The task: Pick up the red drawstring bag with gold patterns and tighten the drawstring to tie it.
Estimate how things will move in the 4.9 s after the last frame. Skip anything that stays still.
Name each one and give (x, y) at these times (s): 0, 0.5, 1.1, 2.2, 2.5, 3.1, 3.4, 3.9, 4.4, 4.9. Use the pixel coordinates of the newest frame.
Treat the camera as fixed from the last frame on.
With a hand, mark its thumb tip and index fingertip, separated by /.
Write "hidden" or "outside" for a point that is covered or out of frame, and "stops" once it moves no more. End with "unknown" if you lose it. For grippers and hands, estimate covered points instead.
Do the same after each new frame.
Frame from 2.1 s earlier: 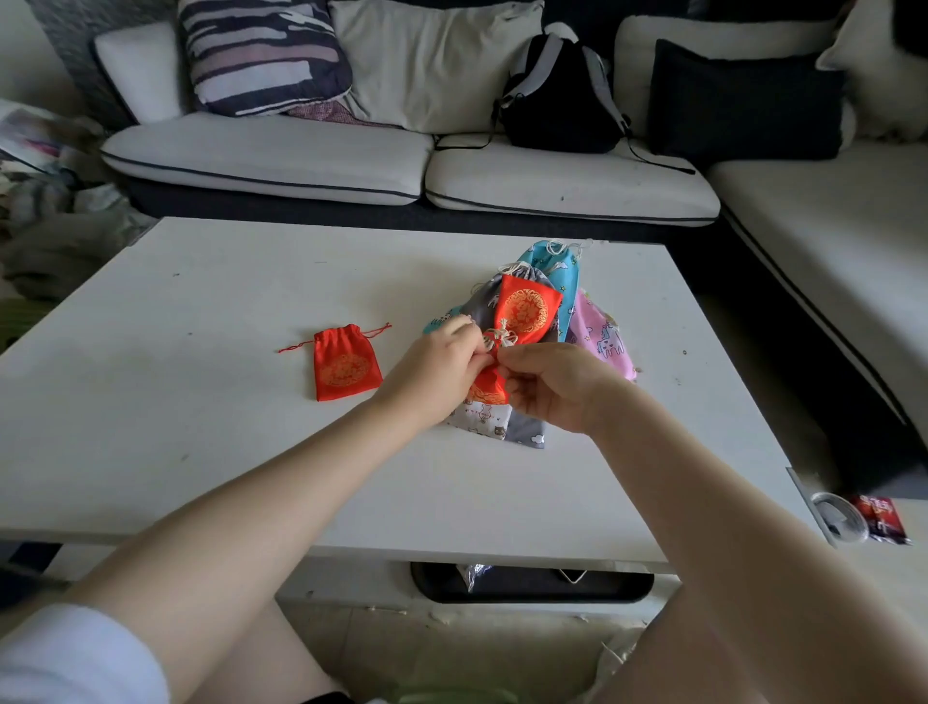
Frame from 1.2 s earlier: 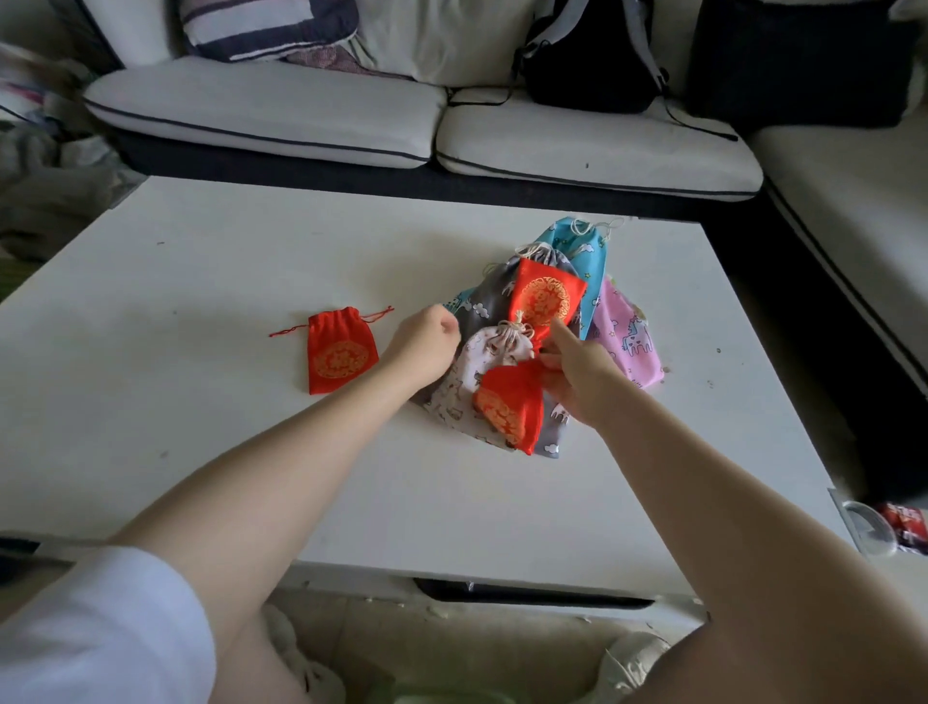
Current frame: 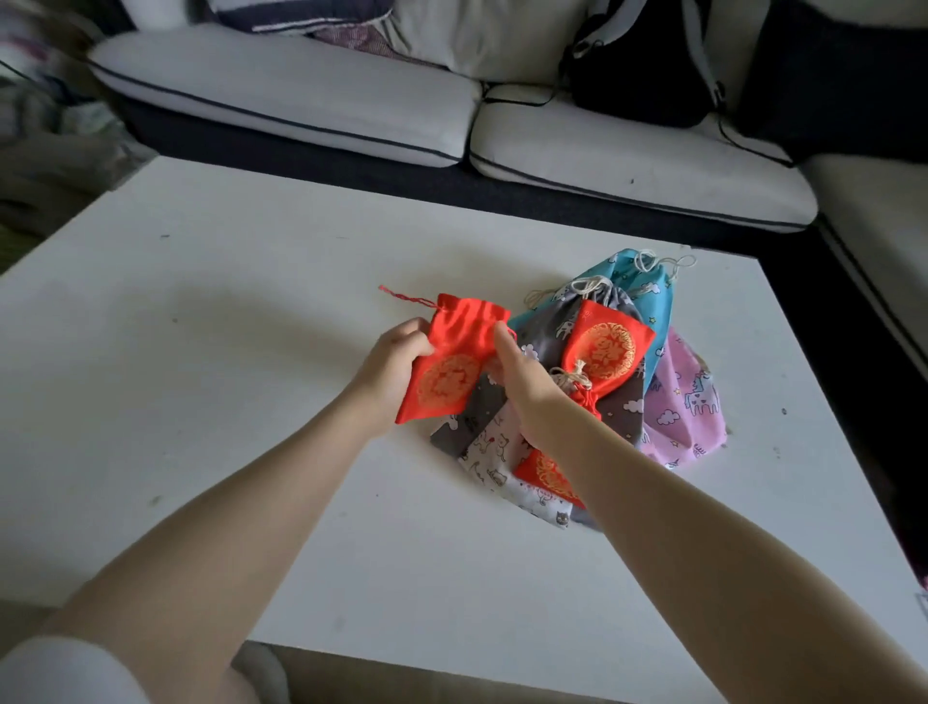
red drawstring bag with gold pattern: (451, 363) (559, 495) (640, 518) (593, 617) (625, 621) (621, 607) (626, 616) (621, 600) (528, 637) (555, 611)
left hand: (438, 352)/(447, 349) (532, 360)/(547, 377) (511, 386)/(526, 445) (580, 445)/(585, 481) (593, 460)/(615, 489) (575, 462)/(589, 454) (586, 467)/(602, 459) (575, 459)/(594, 464) (576, 458)/(594, 461) (557, 445)/(576, 459)
right hand: (489, 322)/(462, 354) (611, 370)/(572, 373) (680, 449)/(711, 463) (626, 482)/(614, 524) (598, 509)/(570, 478) (597, 510)/(593, 512) (603, 491)/(582, 466) (650, 468)/(615, 485) (579, 512)/(559, 503) (592, 487)/(601, 509)

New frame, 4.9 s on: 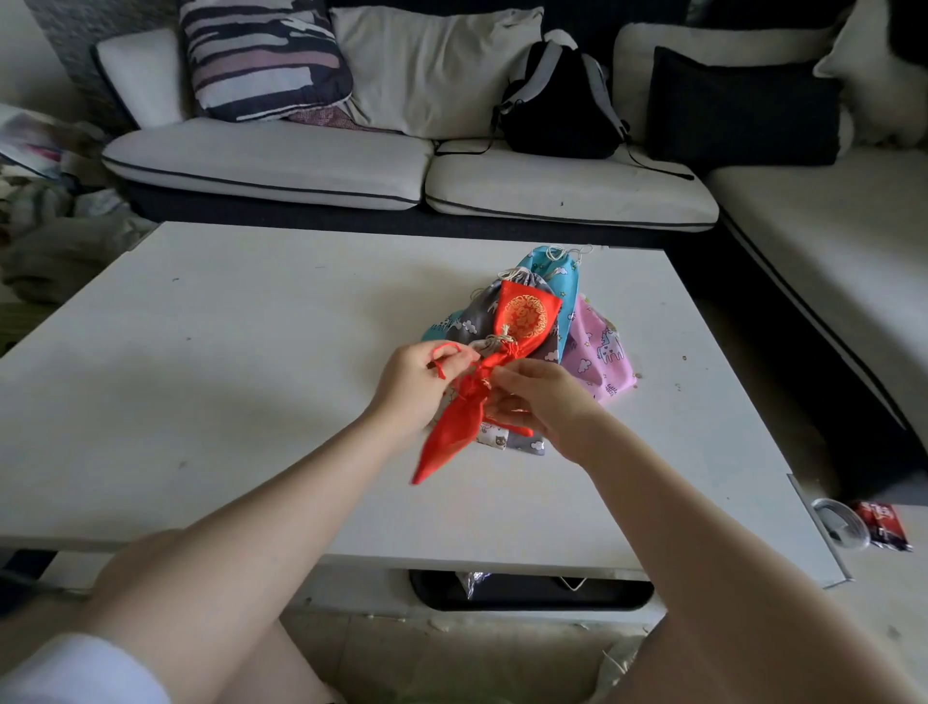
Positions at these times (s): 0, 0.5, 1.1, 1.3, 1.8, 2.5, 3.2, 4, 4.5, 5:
red drawstring bag with gold pattern: (454, 427) (497, 385) (484, 418) (485, 419) (500, 393) (518, 324) (518, 388) (490, 385) (545, 339) (527, 330)
left hand: (465, 353)/(477, 358) (467, 367)/(471, 376) (487, 364)/(489, 390) (489, 370)/(502, 378) (509, 356)/(520, 365) (509, 356)/(514, 376) (488, 361)/(493, 384) (487, 357)/(488, 382) (475, 361)/(488, 374) (469, 355)/(469, 354)
right hand: (492, 378)/(495, 387) (545, 351)/(549, 363) (478, 412)/(483, 420) (499, 373)/(511, 402) (501, 338)/(538, 333) (497, 343)/(515, 331) (495, 325)/(495, 303) (499, 370)/(489, 367) (489, 355)/(476, 345) (494, 356)/(489, 357)

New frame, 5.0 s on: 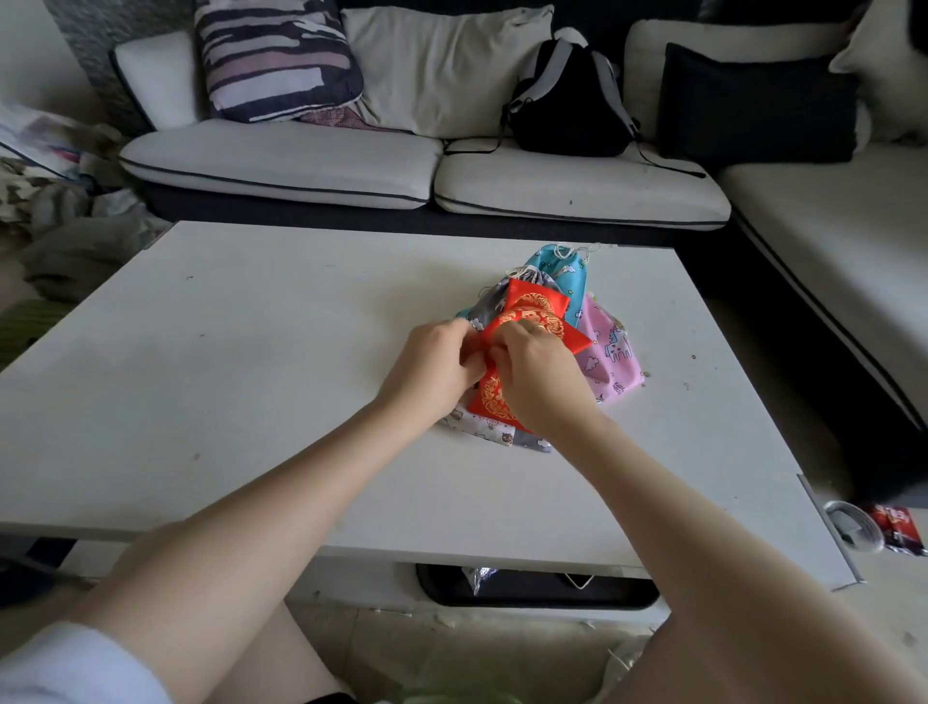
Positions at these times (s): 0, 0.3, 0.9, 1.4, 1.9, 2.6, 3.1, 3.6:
red drawstring bag with gold pattern: (532, 327) (507, 366) (500, 368) (505, 395) (492, 405) (458, 501) (466, 482) (495, 355)
left hand: (475, 351)/(475, 351) (478, 335)/(487, 332) (489, 337)/(478, 347) (452, 351)/(449, 348) (448, 352)/(451, 319) (484, 437)/(458, 420) (466, 457)/(466, 456) (499, 383)/(483, 337)
right hand: (499, 352)/(495, 353) (499, 344)/(493, 347) (497, 348)/(496, 347) (502, 375)/(494, 362) (491, 369)/(497, 341) (456, 454)/(462, 424) (482, 451)/(482, 446) (500, 367)/(544, 339)

